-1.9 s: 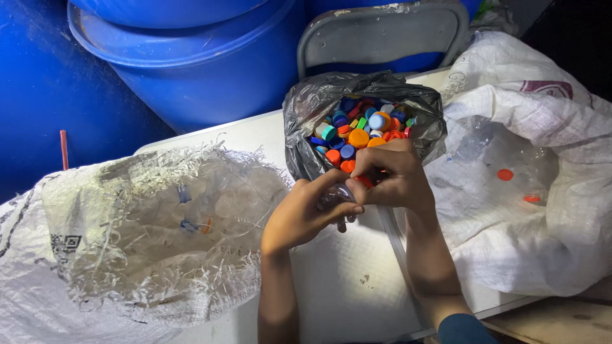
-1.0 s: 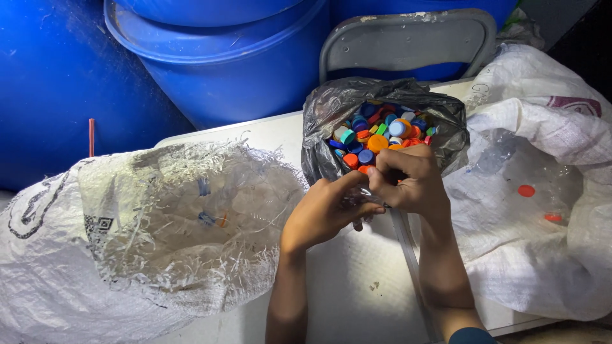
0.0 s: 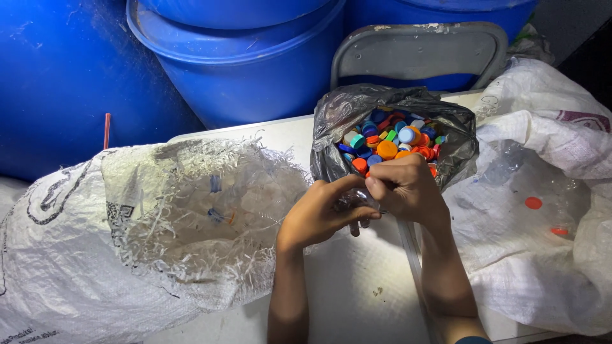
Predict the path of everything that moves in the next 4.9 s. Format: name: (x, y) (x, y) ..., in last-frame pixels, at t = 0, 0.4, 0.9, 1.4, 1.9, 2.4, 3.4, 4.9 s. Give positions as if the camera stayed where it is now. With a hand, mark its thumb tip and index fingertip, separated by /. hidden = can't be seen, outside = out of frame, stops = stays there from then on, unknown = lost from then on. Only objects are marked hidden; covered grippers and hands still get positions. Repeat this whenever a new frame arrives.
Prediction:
small crumpled clear plastic bottle: (356, 200) (353, 193) (377, 179) (377, 173) (374, 171) (391, 166) (548, 159) hidden
red bottle cap: hidden hidden hidden (411, 144) (409, 147) (424, 145) (592, 146) (514, 208)
left hand: (376, 214)/(370, 186) (376, 203)/(362, 171) (379, 207)/(366, 176) (382, 186)/(360, 172) (356, 187)/(351, 174) (385, 187)/(363, 152) (501, 200)/(501, 153) (192, 203)/(185, 184)
right hand: (371, 181)/(388, 188) (366, 170)/(382, 177) (412, 146)/(418, 150) (408, 147)/(412, 143) (402, 152)/(410, 144) (384, 197)/(406, 128) (566, 148)/(589, 130) (253, 230)/(238, 197)

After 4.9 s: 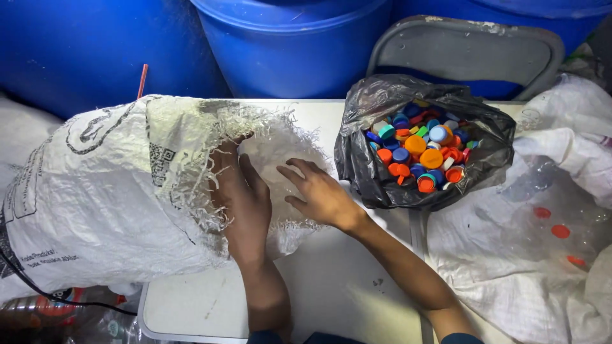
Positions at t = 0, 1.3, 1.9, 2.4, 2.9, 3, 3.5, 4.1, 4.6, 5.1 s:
crushed clear bottle with blue neck ring: hidden hidden (305, 133) (316, 147) (372, 131) (392, 129) (390, 158) (366, 156) (370, 162) (371, 173)
dark blue bottle cap: hidden hidden hidden hidden hidden hidden hidden hidden (398, 144) (400, 165)
left hand: (245, 159)/(242, 139) (294, 165)/(299, 135) (300, 150)/(288, 113) (320, 153)/(277, 117) (325, 170)/(301, 121) (310, 180)/(302, 125) (392, 187)/(391, 139) (380, 169)/(359, 131) (384, 176)/(378, 135) (391, 187)/(384, 154)
right hand: (287, 201)/(278, 165) (333, 216)/(323, 163) (307, 212)/(301, 169) (351, 197)/(349, 176) (404, 151)/(411, 125) (416, 142)/(427, 122) (382, 172)/(387, 148) (399, 165)/(392, 147) (397, 156)/(401, 137) (404, 179)/(408, 158)

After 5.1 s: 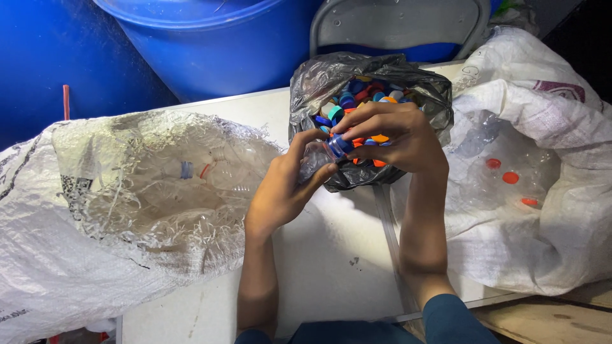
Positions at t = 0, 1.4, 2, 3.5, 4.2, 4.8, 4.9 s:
crushed clear bottle with blue neck ring: (316, 158) (317, 169) (317, 178) (324, 175) (431, 135) (495, 167) (499, 165)
dark blue bottle cap: (341, 144) (339, 158) (345, 174) (346, 158) (448, 117) (529, 137) (533, 138)
left hand: (337, 167)/(324, 135) (338, 177)/(323, 142) (336, 193)/(342, 169) (348, 193)/(332, 144) (418, 190)/(402, 135) (441, 197)/(454, 173) (442, 199)/(457, 174)
right hand: (348, 156)/(347, 135) (338, 133)/(352, 148) (340, 192)/(352, 164) (335, 174)/(350, 148) (409, 149)/(437, 105) (507, 146)/(528, 155) (511, 145)/(531, 150)

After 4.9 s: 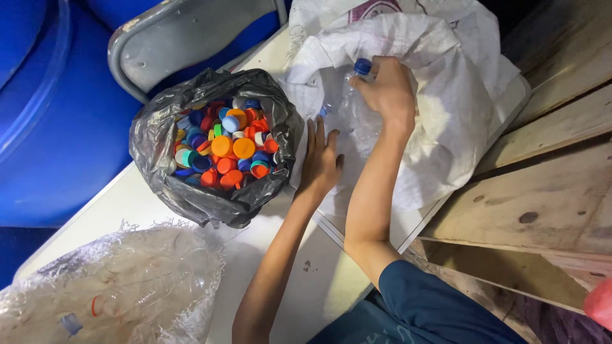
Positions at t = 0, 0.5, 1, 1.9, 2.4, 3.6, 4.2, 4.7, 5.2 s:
crushed clear bottle with blue neck ring: (358, 103) (357, 108) (316, 137) stops
dark blue bottle cap: (362, 67) (354, 81) (318, 118) stops
clear bottle with orange neck ring: (145, 291) (145, 291) (141, 295) (134, 303) (176, 231) (152, 242) (174, 171) (161, 187) (151, 193)
left hand: (339, 159)/(335, 131) (311, 211)/(304, 185) (96, 299)/(88, 285) outside (54, 324)/(40, 342) (149, 242)/(85, 222) (134, 322)/(62, 318) outside unknown
right hand: (352, 82)/(371, 75) (341, 93)/(352, 92) (170, 253)/(136, 234) (162, 295)/(130, 290) (200, 219)/(176, 199) (196, 247)/(129, 187) (193, 205)/(163, 127) (181, 216)/(149, 152) (172, 224)/(141, 162)

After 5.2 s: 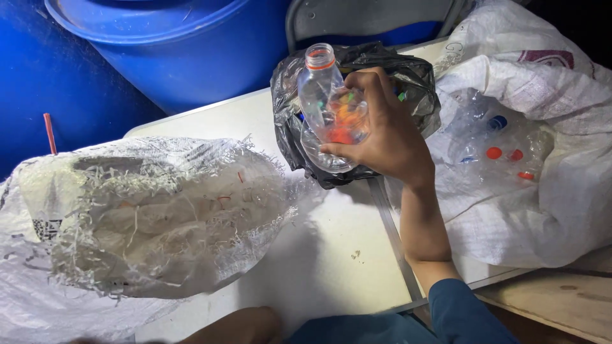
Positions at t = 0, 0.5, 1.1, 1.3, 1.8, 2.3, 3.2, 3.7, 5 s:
clear bottle with orange neck ring: (330, 113) (297, 129) (301, 135) (305, 140) (313, 145) (306, 143) (308, 142) (324, 155) (324, 152)
orange-red bottle cap: hidden hidden hidden hidden hidden hidden (400, 92) (351, 128) hidden
right hand: (323, 148)/(348, 83) (339, 148)/(335, 112) (349, 147)/(343, 138) (349, 121)/(349, 112) (343, 116)/(342, 110) (360, 114)/(356, 94) (396, 101)/(395, 84) (362, 139)/(350, 120) (382, 106)/(392, 96)

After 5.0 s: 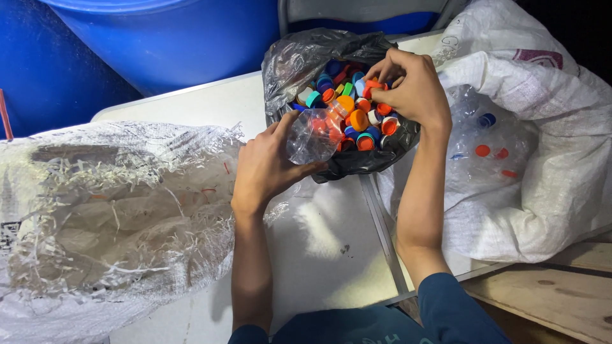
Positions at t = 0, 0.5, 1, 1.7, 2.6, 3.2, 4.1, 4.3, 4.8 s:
clear bottle with orange neck ring: (314, 136) (315, 138) (311, 137) (309, 129) (313, 152) (319, 144) (309, 153) (306, 140) (326, 174)
orange bottle cap: (373, 89) (356, 100) (352, 108) (402, 58) (340, 121) (342, 136) (346, 159) (340, 167) (321, 178)
left hand: (328, 169)/(298, 110) (325, 173)/(303, 110) (324, 173)/(298, 110) (326, 162)/(293, 105) (319, 190)/(300, 125) (333, 179)/(301, 121) (312, 173)/(313, 123) (295, 145)/(304, 117) (335, 212)/(340, 140)
right hand: (373, 90)/(383, 80) (342, 115)/(360, 90) (346, 114)/(361, 97) (386, 59)/(386, 47) (341, 138)/(337, 112) (331, 97)/(348, 102) (327, 170)/(359, 150) (317, 169)/(359, 158) (314, 211)/(355, 177)

